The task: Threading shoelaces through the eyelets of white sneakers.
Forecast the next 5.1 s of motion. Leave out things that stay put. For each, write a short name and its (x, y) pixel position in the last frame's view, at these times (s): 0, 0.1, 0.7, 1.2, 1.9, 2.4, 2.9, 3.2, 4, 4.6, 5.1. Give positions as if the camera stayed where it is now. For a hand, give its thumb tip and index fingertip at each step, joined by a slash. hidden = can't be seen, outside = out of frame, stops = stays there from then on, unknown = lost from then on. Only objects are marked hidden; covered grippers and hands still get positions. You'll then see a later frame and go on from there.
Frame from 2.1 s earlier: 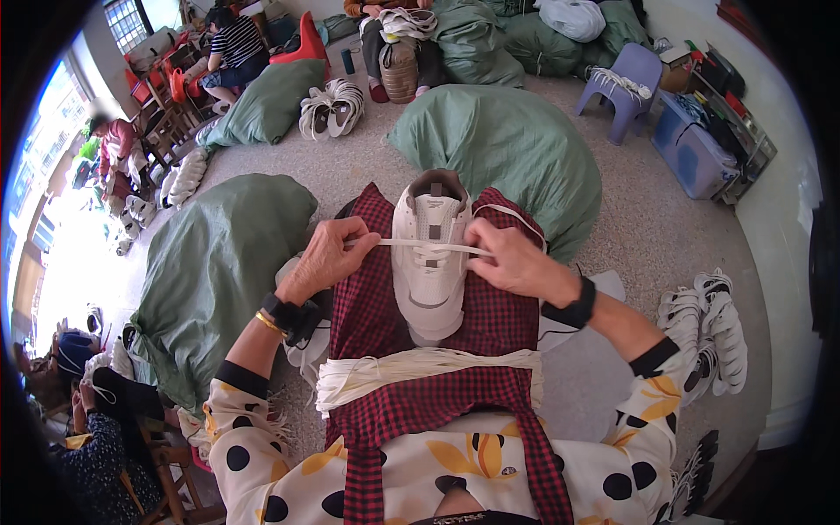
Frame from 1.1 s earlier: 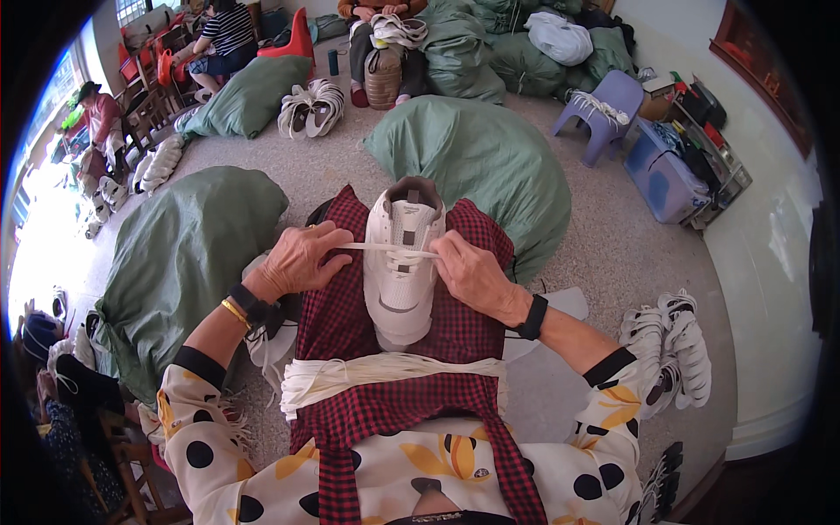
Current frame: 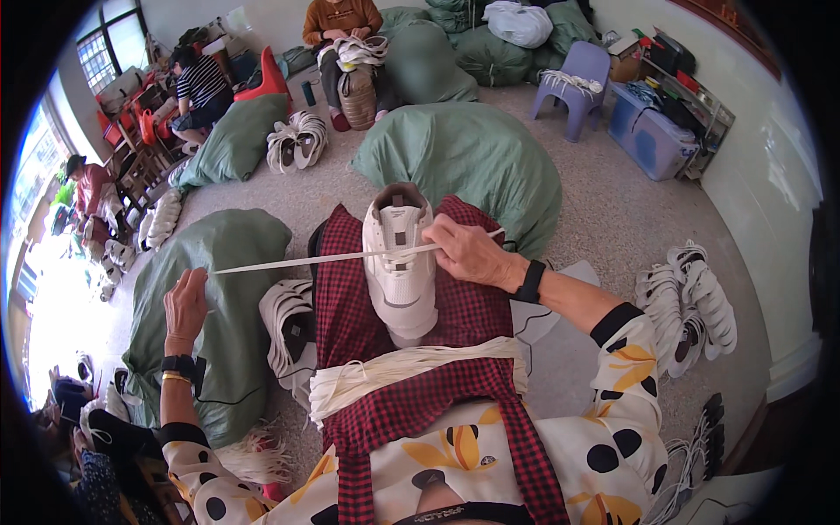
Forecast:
left hand: (201, 278)/(201, 276) (200, 280)/(199, 278) (125, 315)/(126, 305) (145, 295)/(139, 279) (367, 246)/(370, 239) (369, 248)/(372, 244) (370, 251)/(373, 246) (370, 245)/(370, 217) (373, 249)/(383, 237) (389, 221)/(389, 226) (387, 243)/(383, 241)
right hand: (439, 250)/(429, 237) (442, 251)/(434, 242) (632, 196)/(633, 195) (674, 211)/(671, 203) (429, 241)/(433, 238) (419, 240)/(419, 235) (419, 218)/(402, 213) (403, 228)/(387, 219) (449, 193)/(441, 176) (416, 214)/(409, 196) (407, 219)/(404, 220)

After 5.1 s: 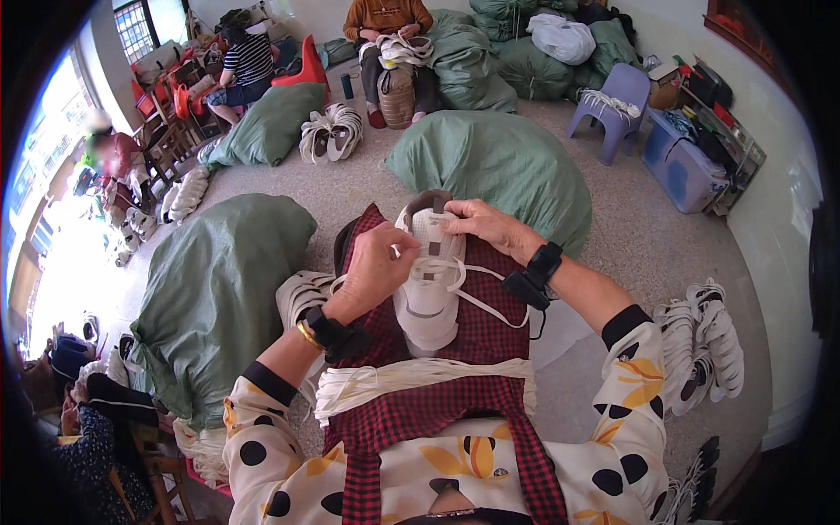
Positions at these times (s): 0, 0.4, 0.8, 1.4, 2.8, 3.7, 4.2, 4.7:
left hand: (415, 250)/(412, 247) (419, 252)/(417, 252) (422, 253)/(421, 247) (428, 248)/(452, 200) (394, 289)/(377, 278) (434, 258)/(432, 252) (435, 253)/(439, 247) (424, 250)/(427, 247)
right hand: (438, 228)/(435, 229) (436, 225)/(433, 227) (436, 227)/(438, 229) (451, 241)/(456, 227) (459, 249)/(470, 247) (460, 263)/(465, 260) (463, 259)/(464, 259) (464, 236)/(447, 226)

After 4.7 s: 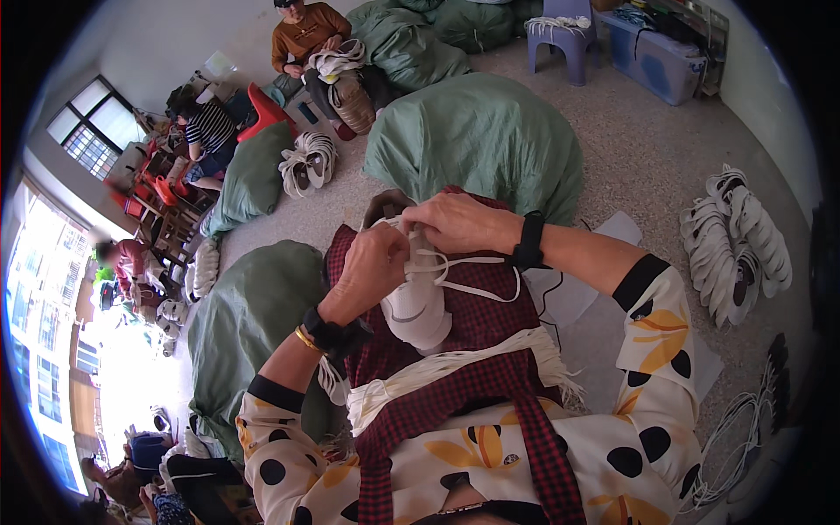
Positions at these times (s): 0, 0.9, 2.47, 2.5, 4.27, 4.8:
flat white shoelace: (421, 260) (401, 266) (406, 257) stops
left hand: (396, 253)/(398, 249) (357, 242)/(356, 231) (394, 229)/(399, 207) (394, 229)/(399, 207) unknown
right hand: (428, 225)/(408, 222) (381, 242)/(388, 248) (415, 245)/(421, 242) (415, 246)/(420, 242) (418, 236)/(412, 229) (417, 240)/(412, 229)

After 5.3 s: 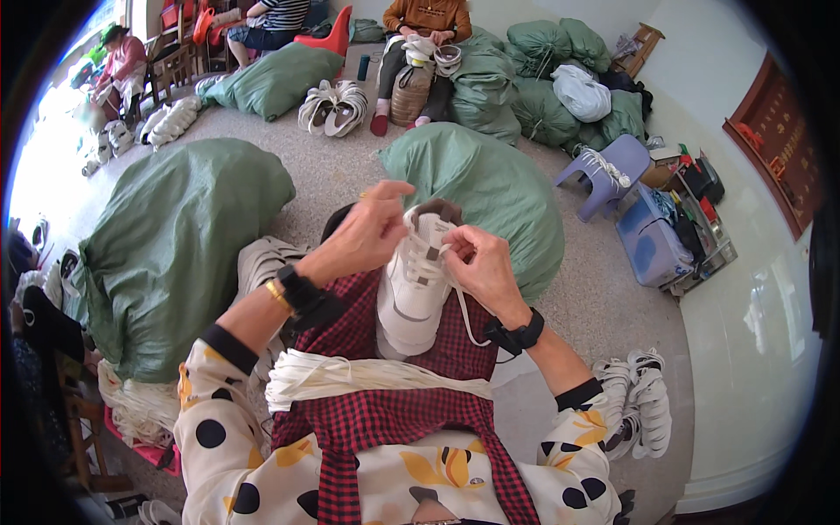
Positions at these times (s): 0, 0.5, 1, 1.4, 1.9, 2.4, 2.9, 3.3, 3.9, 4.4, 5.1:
left hand: (402, 233)/(393, 234) (188, 180)/(187, 182) (349, 236)/(354, 216) (393, 246)/(395, 230) (389, 250)/(393, 235) (383, 251)/(387, 234) (390, 257)/(393, 245) (337, 203)/(331, 211) (416, 244)/(426, 225) (419, 243)/(428, 222) (411, 232)/(409, 221)
right hand: (449, 250)/(450, 238) (451, 246)/(455, 243) (451, 276)/(447, 272) (445, 294)/(445, 289) (470, 270)/(455, 259) (443, 275)/(445, 270) (456, 268)/(447, 250) (455, 266)/(447, 250) (451, 264)/(440, 247) (446, 244)/(442, 237) (457, 261)/(454, 257)

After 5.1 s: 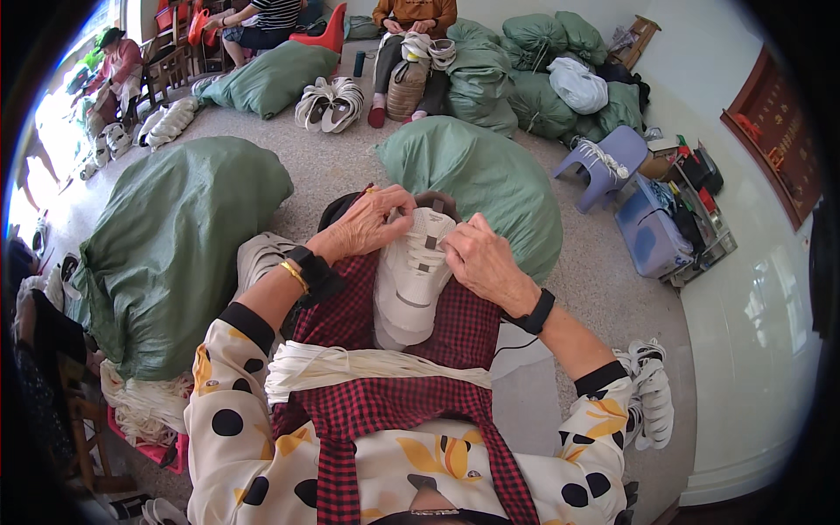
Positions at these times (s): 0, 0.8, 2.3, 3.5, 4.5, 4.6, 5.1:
left hand: (407, 222)/(405, 212) (409, 232)/(413, 203) (378, 231)/(383, 207) (404, 244)/(415, 229) (405, 232)/(411, 221) (404, 231)/(403, 221) (399, 235)/(388, 222)
right hand: (454, 250)/(450, 246) (462, 241)/(447, 245) (439, 250)/(441, 245) (440, 249)/(445, 247) (440, 233)/(440, 225) (452, 234)/(446, 231) (454, 239)/(446, 237)

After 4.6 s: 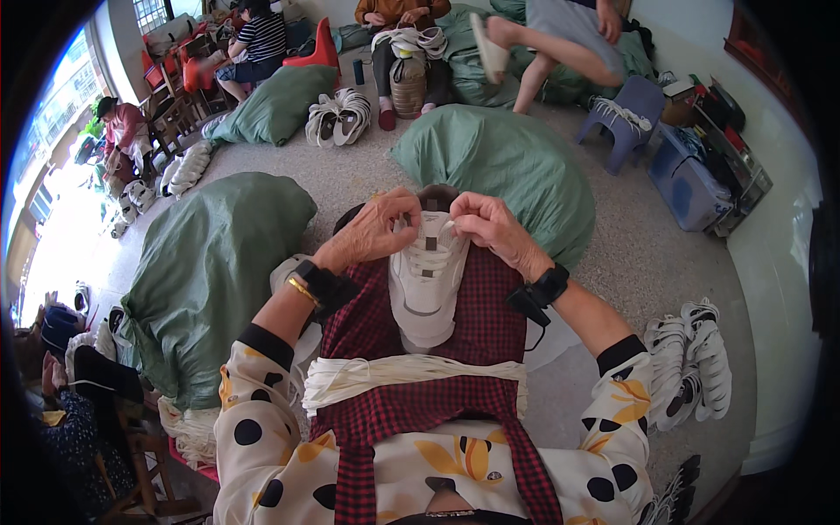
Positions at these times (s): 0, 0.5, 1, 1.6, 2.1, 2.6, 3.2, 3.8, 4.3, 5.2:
left hand: (412, 233)/(410, 223) (407, 239)/(395, 227) (399, 240)/(396, 210) (369, 230)/(363, 233) (384, 245)/(384, 231) (287, 231)/(299, 217) (172, 235)/(173, 223) (379, 209)/(386, 201) (388, 237)/(392, 232) (398, 238)/(406, 218)
right hand: (461, 227)/(454, 225) (464, 231)/(457, 231) (464, 231)/(462, 228) (456, 229)/(472, 240) (460, 234)/(471, 243) (496, 241)/(491, 234) (672, 197)/(669, 189) (463, 223)/(462, 221) (458, 231)/(465, 231) (454, 232)/(443, 223)

